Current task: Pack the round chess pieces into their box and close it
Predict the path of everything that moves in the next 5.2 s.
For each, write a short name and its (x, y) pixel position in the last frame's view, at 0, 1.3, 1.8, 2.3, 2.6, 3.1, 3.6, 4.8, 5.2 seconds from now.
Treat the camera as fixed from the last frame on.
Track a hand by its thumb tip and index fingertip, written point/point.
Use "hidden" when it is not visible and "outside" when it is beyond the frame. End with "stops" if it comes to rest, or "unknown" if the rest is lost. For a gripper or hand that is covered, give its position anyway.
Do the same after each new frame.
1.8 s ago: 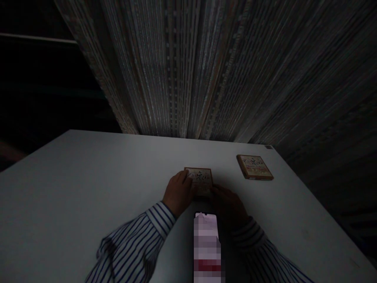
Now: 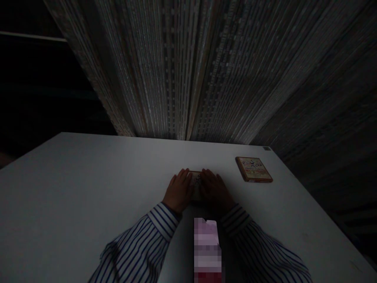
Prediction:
left hand: (191, 185)/(193, 175) (183, 183)/(182, 181) (183, 181)/(186, 182) (184, 178)/(183, 175) (184, 178)/(184, 174) (184, 179)/(181, 174) (186, 180)/(183, 175) stops
right hand: (201, 185)/(198, 174) (209, 190)/(205, 181) (209, 190)/(206, 182) (209, 190)/(206, 181) (209, 191)/(206, 181) (209, 191)/(206, 181) (210, 191)/(206, 181) (212, 188)/(207, 181) (214, 185)/(212, 179)

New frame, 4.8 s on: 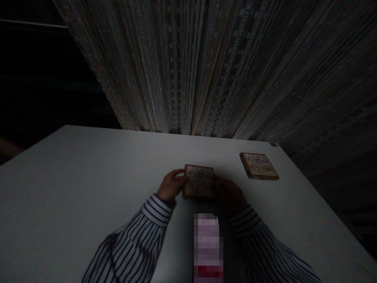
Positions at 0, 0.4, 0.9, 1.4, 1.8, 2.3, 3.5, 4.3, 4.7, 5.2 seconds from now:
square brown Chinese chess box: (199, 182) (200, 181) (202, 180) (203, 180) (203, 181) (204, 181) (206, 181) (218, 186) (228, 189) (240, 194)
left hand: (188, 177)/(186, 170) (190, 177)/(185, 170) (191, 176)/(186, 170) (193, 176)/(194, 174) (193, 176)/(194, 176) (192, 177)/(193, 176) (194, 176)/(191, 175) (205, 182)/(201, 179) (215, 185)/(212, 182) (227, 189)/(224, 188)
right hand: (215, 183)/(210, 176) (217, 180)/(215, 175) (216, 178)/(214, 174) (217, 177)/(214, 173) (218, 177)/(215, 173) (219, 177)/(215, 173) (222, 177)/(217, 172) (235, 184)/(231, 179) (246, 187)/(240, 181) (259, 192)/(254, 186)

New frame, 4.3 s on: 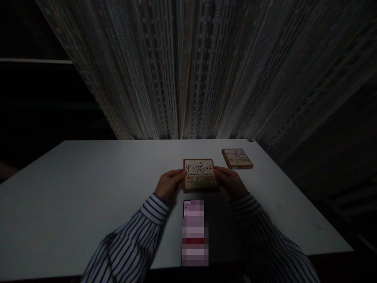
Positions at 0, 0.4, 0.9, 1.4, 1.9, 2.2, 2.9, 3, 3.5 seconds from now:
square brown Chinese chess box: (200, 175) (208, 176) (218, 180) (228, 183) (236, 184) (240, 185) (248, 186) (249, 186) (251, 186)
left hand: (188, 172)/(187, 171) (196, 173)/(195, 173) (206, 176)/(204, 176) (218, 178)/(212, 179) (226, 180)/(218, 182) (229, 181)/(222, 183) (236, 184)/(231, 185) (236, 185)/(231, 185) (239, 184)/(234, 184)
right hand: (213, 171)/(211, 169) (221, 173)/(219, 170) (231, 175)/(230, 172) (242, 179)/(238, 176) (249, 181)/(245, 179) (253, 181)/(250, 180) (258, 183)/(256, 181) (259, 182)/(257, 181) (262, 181)/(260, 180)

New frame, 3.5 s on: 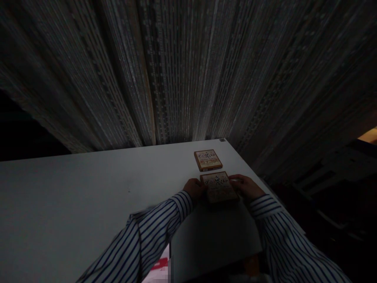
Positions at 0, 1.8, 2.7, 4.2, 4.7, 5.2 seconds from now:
left hand: (207, 188)/(202, 189) (207, 188)/(205, 187) (214, 195)/(209, 175) (217, 202)/(210, 183) stops
right hand: (228, 182)/(228, 180) (228, 181)/(228, 180) (225, 182)/(223, 173) (234, 202)/(229, 187) (233, 200)/(229, 187) (233, 198)/(228, 185)

